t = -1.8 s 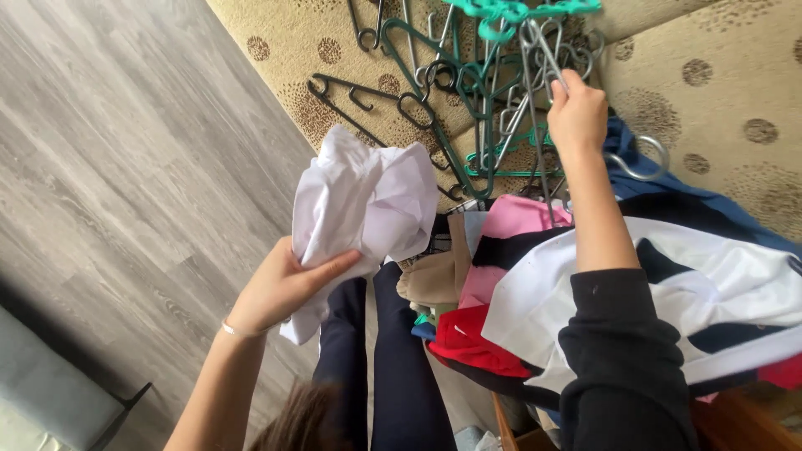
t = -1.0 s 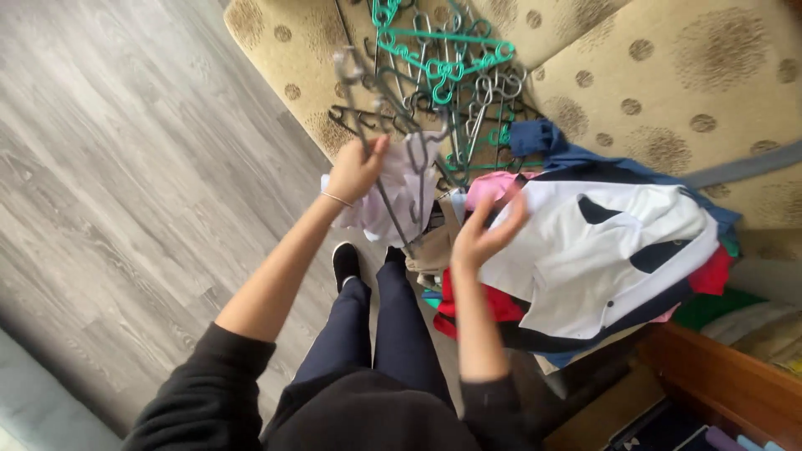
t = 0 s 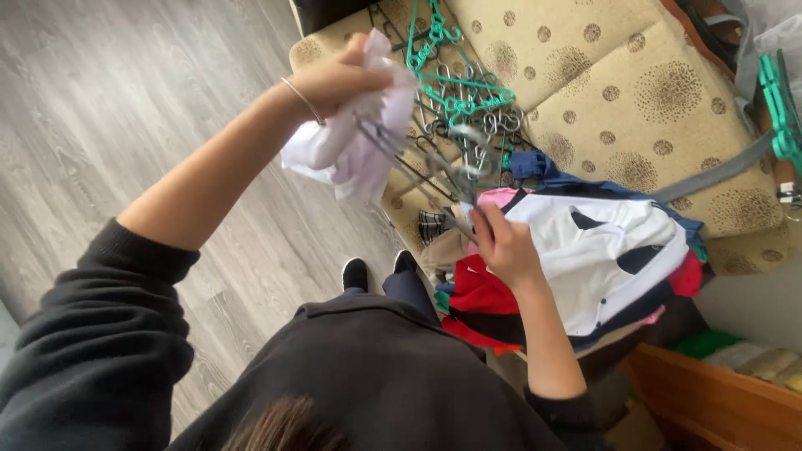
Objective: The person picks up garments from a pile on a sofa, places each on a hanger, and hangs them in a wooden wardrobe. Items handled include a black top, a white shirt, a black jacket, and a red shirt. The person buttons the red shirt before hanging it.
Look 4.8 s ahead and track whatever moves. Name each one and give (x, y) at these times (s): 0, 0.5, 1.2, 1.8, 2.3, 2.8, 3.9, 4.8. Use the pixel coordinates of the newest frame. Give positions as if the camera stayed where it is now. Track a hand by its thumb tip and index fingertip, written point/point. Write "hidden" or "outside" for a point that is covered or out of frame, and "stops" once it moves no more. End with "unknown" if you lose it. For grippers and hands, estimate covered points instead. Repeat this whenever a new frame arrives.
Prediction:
pale white collared shirt: (355, 132) (331, 147) (376, 162) (403, 126) (441, 157) (457, 152) (543, 234) outside
grey plastic hanger: (432, 169) (422, 134) (415, 111) (444, 80) (491, 103) (527, 113) (687, 251) outside
left hand: (394, 85)/(381, 58) (395, 99)/(391, 74) (376, 110)/(402, 63) (416, 62)/(425, 45) (445, 59)/(444, 64) (453, 120)/(434, 130) (496, 108)/(492, 80) (294, 252)/(290, 244)
right hand: (475, 222)/(474, 218) (475, 162)/(455, 176) (481, 116)/(479, 116) (487, 137)/(505, 114) (526, 139)/(536, 141) (547, 156)/(550, 157) (689, 315)/(677, 322) outside

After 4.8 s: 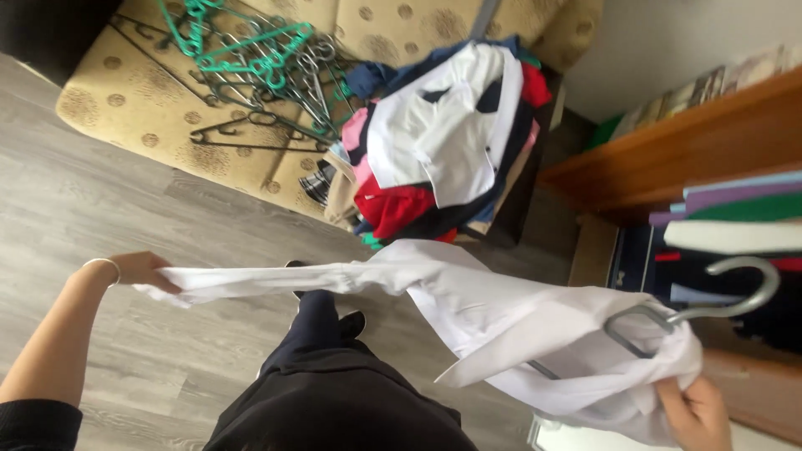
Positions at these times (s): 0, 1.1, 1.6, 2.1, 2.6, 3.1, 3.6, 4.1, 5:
pale white collared shirt: (526, 338) (448, 212) (452, 200) (466, 185) (474, 178) (471, 151) (455, 154) (433, 149) (375, 93)
grey plastic hanger: (639, 332) (540, 232) (537, 219) (517, 156) (529, 172) (516, 88) (483, 94) (454, 89) outside
white vest with black buttons: (445, 125) (445, 125) (452, 102) (465, 76) (450, 101) (433, 116) (395, 140) (359, 142) (330, 103)
left hand: (177, 290)/(173, 287) (370, 102)/(365, 108) (406, 93)/(393, 97) (431, 132)/(455, 125) (403, 173)/(413, 171) (457, 79)/(428, 45) (426, 72)/(386, 46) (392, 68)/(354, 42) outside/(221, 1)
right hand: (661, 375)/(656, 384) (542, 254)/(556, 247) (543, 236)/(554, 235) (524, 184)/(524, 196) (529, 201)/(527, 213) (535, 134)/(537, 138) (505, 104)/(496, 95) (469, 90)/(472, 88) (451, 125)/(449, 112)

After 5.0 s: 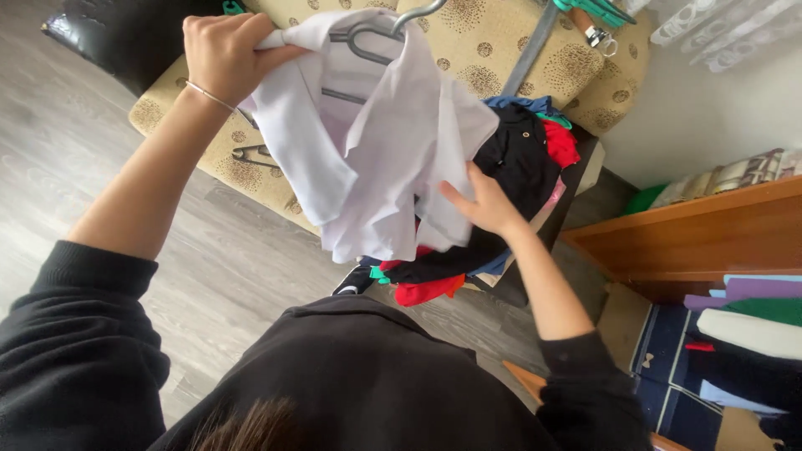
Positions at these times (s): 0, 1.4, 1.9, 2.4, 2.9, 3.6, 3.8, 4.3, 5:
pale white collared shirt: (376, 144) (540, 151) (628, 231) (671, 364) (701, 443) (718, 387) (729, 381) (753, 448) outside
grey plastic hanger: (372, 45) (660, 76) outside outside outside outside outside outside outside
white vest with black buttons: (307, 157) (514, 233) (558, 282) (572, 365) (604, 414) (653, 363) (663, 350) (695, 401) (797, 441)
left hand: (309, 45)/(247, 54) (557, 76)/(537, 24) (619, 135)/(637, 120) (629, 283)/(648, 281) (655, 330)/(670, 337) (664, 412)/(667, 394) (672, 406)/(682, 397) outside outside
right hand: (446, 182)/(450, 169) (649, 143)/(647, 162) (770, 255)/(747, 259) outside outside outside outside outside outside

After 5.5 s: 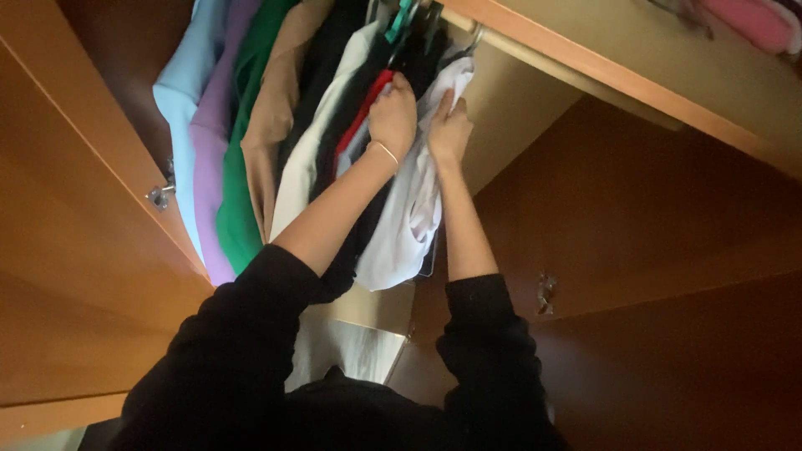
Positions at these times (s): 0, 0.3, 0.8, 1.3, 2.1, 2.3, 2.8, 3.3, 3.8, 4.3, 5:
pale white collared shirt: (411, 194) (409, 197) (434, 157) (418, 180) (418, 180) (418, 180) (418, 180) (418, 180) hidden hidden hidden
white vest with black buttons: (391, 244) (395, 240) (417, 209) (396, 225) (396, 225) (396, 225) hidden hidden hidden hidden hidden
left hand: (397, 93)/(398, 89) (411, 107)/(410, 95) (374, 212)/(366, 185) (268, 345)/(267, 347) outside outside outside outside outside outside outside
right hand: (452, 94)/(447, 110) (426, 99)/(428, 105) (389, 200)/(411, 180) (324, 299)/(326, 278) outside outside outside outside outside outside unknown

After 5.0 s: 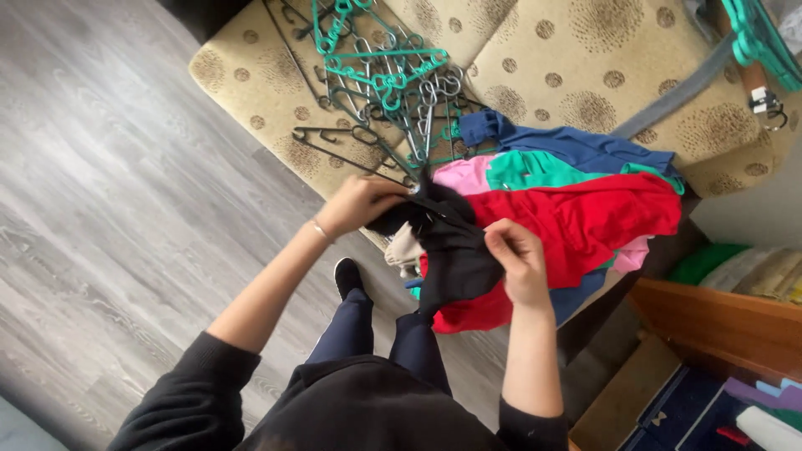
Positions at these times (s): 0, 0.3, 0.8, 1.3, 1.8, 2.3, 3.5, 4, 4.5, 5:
black jacket with gold buttons: (445, 238) (385, 214) (350, 177) (306, 116) (312, 85) (316, 94) (284, 180) (270, 207) (266, 217) (295, 184)
green plastic hanger: (388, 75) (388, 75) (388, 75) (388, 75) (388, 75) (391, 80) (324, 169) (352, 131) (278, 131) (249, 127)
left hand: (399, 200)/(408, 194) (285, 149)/(296, 122) (288, 160)/(277, 146) (279, 134)/(286, 133) (287, 134)/(293, 136) (292, 135)/(299, 134) (278, 150)/(269, 140) (277, 137)/(242, 148) (180, 170)/(156, 167) (162, 158)/(137, 169)
right hand: (491, 230)/(485, 235) (432, 213)/(432, 217) (410, 144)/(411, 136) (395, 124)/(394, 118) (411, 97)/(408, 91) (416, 99)/(416, 95) (367, 191)/(365, 190) (358, 212)/(357, 213) (381, 142)/(377, 136) (420, 130)/(407, 129)

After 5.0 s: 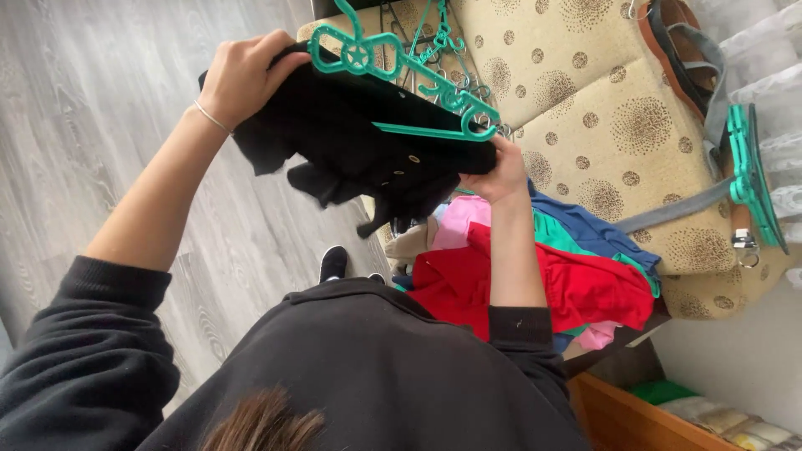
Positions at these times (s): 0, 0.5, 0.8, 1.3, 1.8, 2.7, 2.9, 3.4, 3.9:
black jacket with gold buttons: (363, 138) (377, 132) (390, 141) (453, 164) (516, 194) outside outside outside outside
green plastic hanger: (370, 69) (386, 81) (437, 86) (516, 129) (626, 200) outside outside outside outside
left hand: (307, 57)/(283, 57) (331, 65)/(298, 62) (391, 62)/(375, 44) (453, 53)/(436, 57) (524, 95)/(477, 80) (505, 269)/(508, 264) (539, 346)/(539, 338) outside outside
right hand: (482, 133)/(472, 130) (484, 131)/(481, 130) (493, 124)/(521, 89) (542, 148)/(537, 148) (619, 229)/(641, 207) outside outside outside outside

